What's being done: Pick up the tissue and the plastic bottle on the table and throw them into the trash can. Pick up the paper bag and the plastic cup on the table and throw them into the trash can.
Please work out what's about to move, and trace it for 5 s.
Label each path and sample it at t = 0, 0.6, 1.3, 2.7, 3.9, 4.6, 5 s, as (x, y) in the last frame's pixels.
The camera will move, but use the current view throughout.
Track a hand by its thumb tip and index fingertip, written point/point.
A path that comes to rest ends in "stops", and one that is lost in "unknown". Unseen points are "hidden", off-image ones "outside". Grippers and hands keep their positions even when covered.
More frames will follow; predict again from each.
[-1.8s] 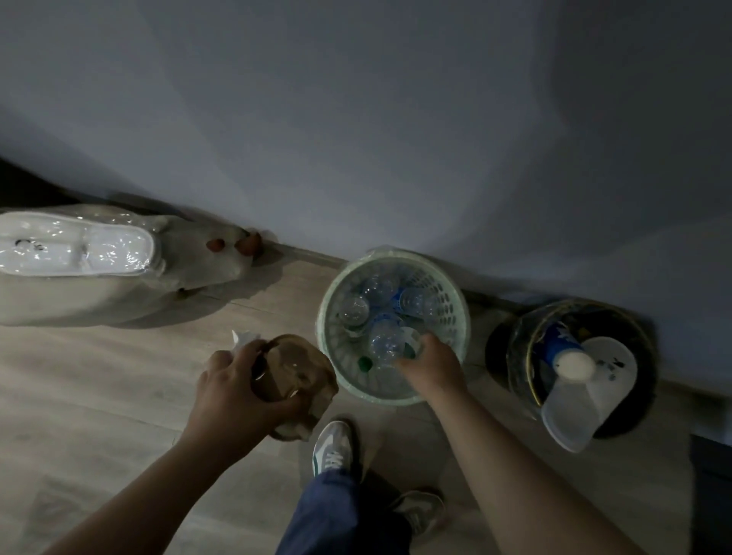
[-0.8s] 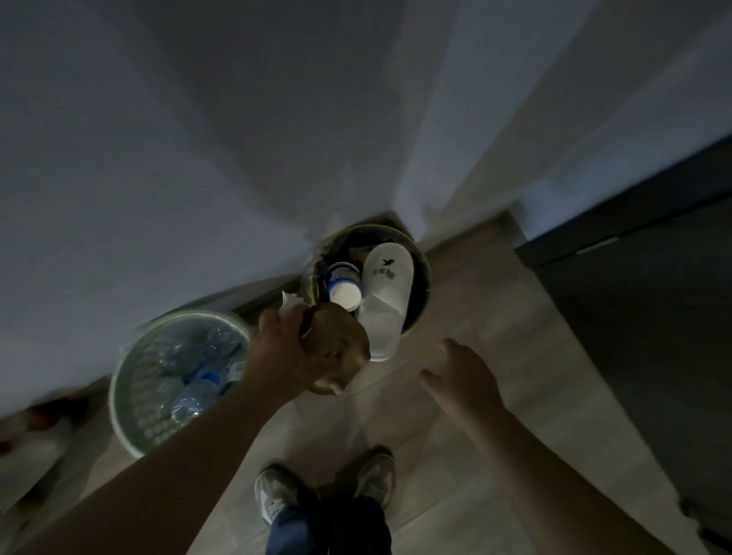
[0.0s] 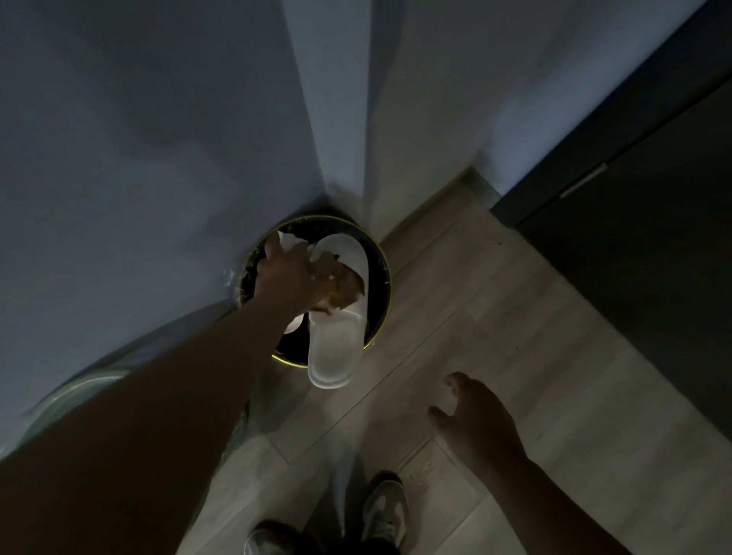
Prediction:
crumpled brown paper with white tissue: (334, 285) (325, 273) (261, 261) hidden hidden hidden hidden
left hand: (338, 272)/(308, 249) (311, 253)/(295, 257) (201, 291)/(203, 226) unknown
right hand: (425, 400)/(444, 363) (409, 391)/(430, 359) (402, 363)/(451, 282) unknown

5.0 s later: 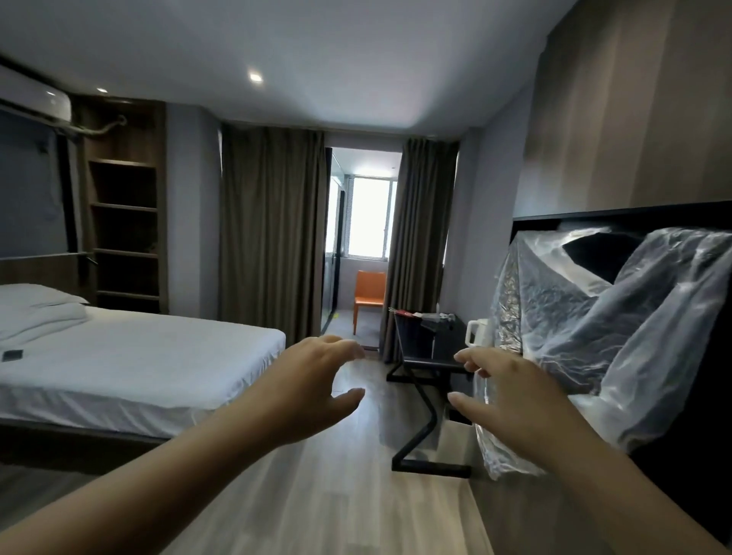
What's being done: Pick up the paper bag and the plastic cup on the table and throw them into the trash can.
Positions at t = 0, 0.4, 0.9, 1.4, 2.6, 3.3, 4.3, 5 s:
left hand: (370, 386)/(374, 348) (366, 336)/(368, 315) (346, 300)/(349, 289) (354, 288)/(357, 280) (362, 280)/(365, 277) (379, 280)/(382, 277) (407, 286)/(411, 285) (419, 296)/(423, 297)
right hand: (446, 394)/(447, 354) (414, 347)/(418, 326) (377, 312)/(383, 300) (378, 296)/(383, 287) (377, 287)/(383, 284) (393, 286)/(398, 284) (419, 294)/(424, 294) (423, 309)/(431, 310)

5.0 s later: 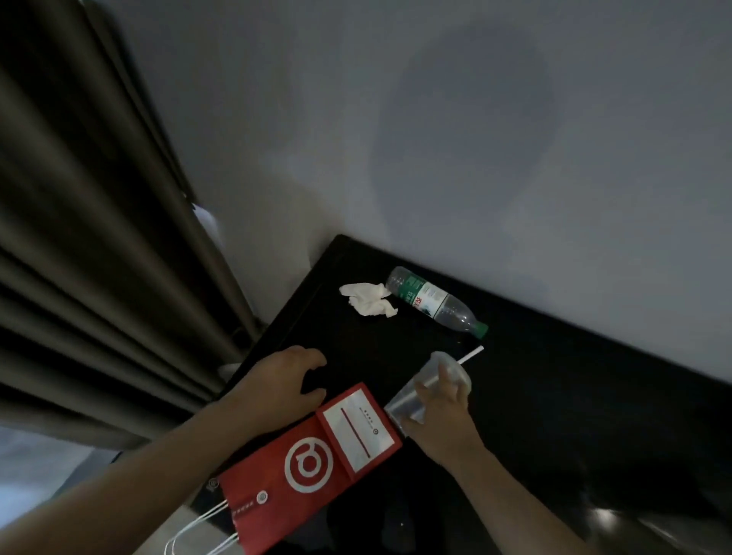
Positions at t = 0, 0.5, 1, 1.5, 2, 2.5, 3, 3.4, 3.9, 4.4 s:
red paper bag: (311, 465) (311, 465) (311, 465) (311, 465) (311, 465) (311, 465) (310, 458) (316, 465) (381, 411) (541, 418)
clear plastic cup with straw: (427, 392) (473, 416) (481, 406) (480, 404) (480, 405) (482, 400) (483, 423) (484, 443) (535, 423) outside
crumpled white tissue: (368, 299) (368, 299) (368, 299) (378, 301) (374, 317) (348, 393) (366, 437) (365, 428) (420, 360) (661, 370)
left hand: (330, 388)/(331, 356) (354, 365)/(359, 341) (364, 352)/(366, 331) (385, 311)/(372, 280) (375, 318)/(364, 312) (355, 395)/(346, 384) (385, 470)/(359, 387) (386, 458)/(354, 382) (443, 390)/(416, 313) (708, 454)/(708, 296)
right hand: (400, 417)/(413, 373) (437, 409)/(490, 386) (455, 394)/(501, 379) (457, 392)/(502, 380) (456, 392)/(502, 381) (455, 392)/(503, 379) (457, 416)/(506, 399) (458, 434)/(502, 414) (508, 404)/(568, 387) outside

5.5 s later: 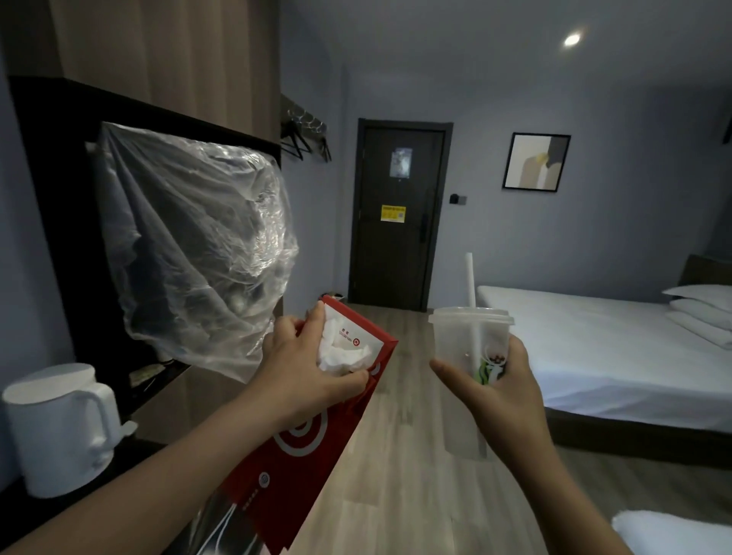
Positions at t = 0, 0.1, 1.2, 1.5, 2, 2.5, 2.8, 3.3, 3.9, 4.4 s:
red paper bag: (305, 423) (317, 392) (361, 270) (356, 266) (348, 254) (349, 244) (347, 243) (339, 242) stops
clear plastic cup with straw: (471, 378) (457, 353) (417, 246) (403, 245) (388, 236) (383, 230) (379, 233) (368, 230) (365, 229) (361, 238)
crumpled white tissue: (341, 351) (349, 333) (370, 254) (362, 253) (354, 245) (352, 238) (348, 239) (341, 237) stops
left hand: (366, 371)/(321, 291) (369, 349)/(331, 281) (378, 256)/(364, 236) (369, 254)/(358, 239) (359, 245)/(352, 234) (357, 236)/(349, 232) (355, 236)/(344, 232) (346, 235)/(337, 231) (347, 232)/(338, 230) (346, 235)/(336, 238)
right hand: (437, 366)/(481, 325) (427, 343)/(469, 309) (407, 245)/(424, 236) (395, 245)/(408, 237) (382, 236)/(391, 231) (378, 230)/(384, 226) (374, 233)/(380, 229) (364, 232)/(369, 229) (362, 230)/(366, 228) (357, 237)/(361, 237)

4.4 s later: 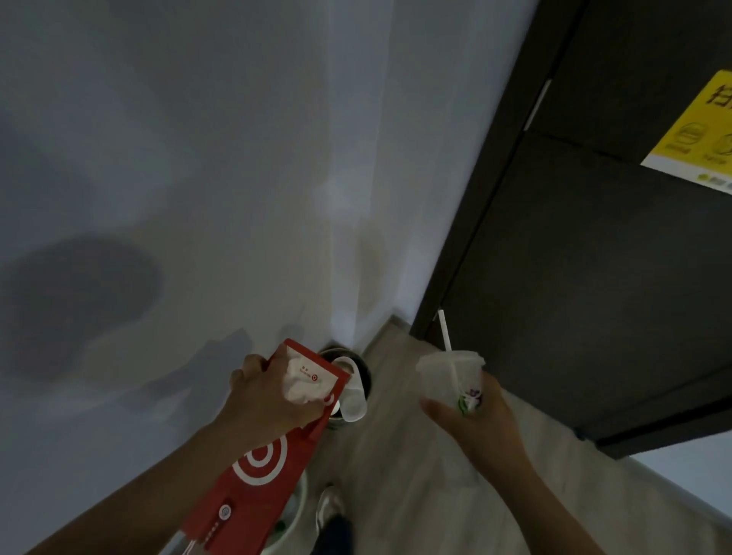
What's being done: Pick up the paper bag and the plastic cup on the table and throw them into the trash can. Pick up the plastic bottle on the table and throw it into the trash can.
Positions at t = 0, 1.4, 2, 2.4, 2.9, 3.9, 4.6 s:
red paper bag: (264, 453) (337, 381) (339, 390) (336, 375) (338, 380) (338, 380) hidden
clear plastic cup with straw: (455, 412) (392, 376) (388, 381) (375, 377) (353, 380) (361, 343) hidden
crumpled white tissue: (303, 386) (343, 360) (347, 366) (338, 362) (338, 362) (338, 362) hidden
left hand: (330, 402)/(292, 344) (359, 359)/(331, 348) (362, 365)/(338, 358) (352, 360)/(334, 358) (333, 378)/(319, 376) (340, 343)/(328, 335) outside
right hand: (422, 400)/(463, 368) (379, 370)/(396, 360) (377, 378)/(392, 367) (364, 373)/(381, 364) (347, 378)/(365, 371) (372, 348)/(378, 334) outside

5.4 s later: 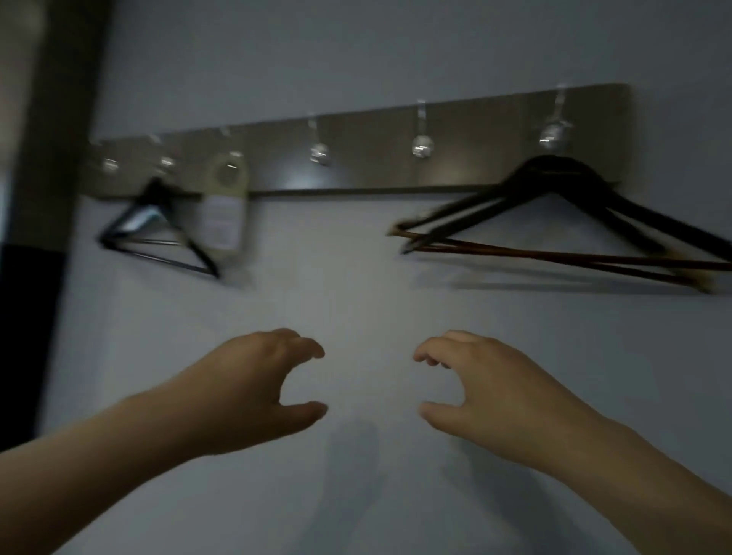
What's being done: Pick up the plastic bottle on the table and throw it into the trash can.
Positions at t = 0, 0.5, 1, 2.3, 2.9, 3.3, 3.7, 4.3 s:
left hand: (337, 406)/(340, 342) outside unknown
right hand: (408, 397)/(398, 345) outside unknown

